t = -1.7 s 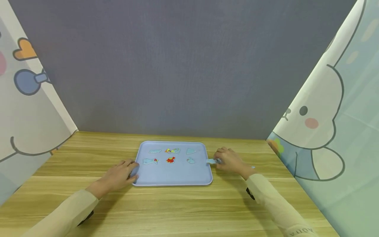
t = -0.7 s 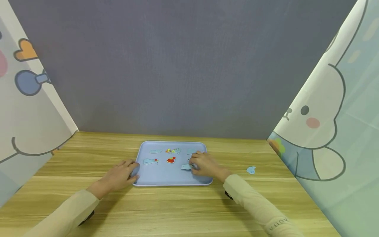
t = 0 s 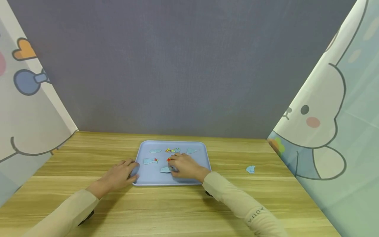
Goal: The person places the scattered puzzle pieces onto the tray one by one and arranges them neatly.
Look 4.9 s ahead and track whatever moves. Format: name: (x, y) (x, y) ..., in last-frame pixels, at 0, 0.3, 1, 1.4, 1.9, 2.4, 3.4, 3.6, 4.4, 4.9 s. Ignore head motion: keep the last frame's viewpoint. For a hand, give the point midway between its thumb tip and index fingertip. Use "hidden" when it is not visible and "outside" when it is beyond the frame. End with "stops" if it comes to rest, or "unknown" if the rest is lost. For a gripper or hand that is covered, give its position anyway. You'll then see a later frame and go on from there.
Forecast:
long light blue and white puzzle piece: (168, 170) (161, 171) (149, 171) stops
right hand: (169, 174) (161, 175) (149, 175) (147, 175) (148, 175) (152, 173) (182, 174) (189, 173) (213, 170) (227, 171)

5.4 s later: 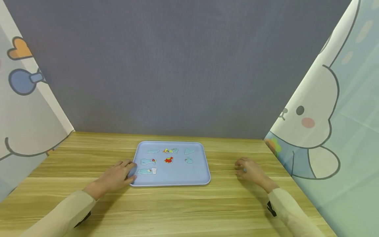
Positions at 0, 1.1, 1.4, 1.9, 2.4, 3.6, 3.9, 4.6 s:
small blue puzzle piece: (245, 170) (248, 169) (248, 169) (248, 170) (248, 169) (237, 167) (231, 167) (215, 166)
right hand: (238, 173) (248, 173) (249, 173) (249, 173) (248, 174) (237, 171) (230, 171) (213, 169)

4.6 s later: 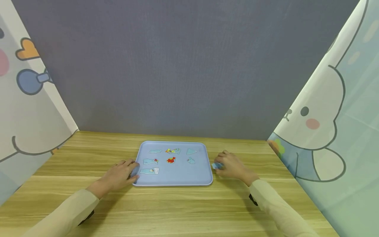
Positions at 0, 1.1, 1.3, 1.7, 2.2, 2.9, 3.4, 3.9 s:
small blue puzzle piece: (217, 166) (187, 169) (183, 170) (176, 170) (172, 171) stops
right hand: (215, 169) (184, 174) (180, 175) (173, 176) (168, 176) (166, 174) stops

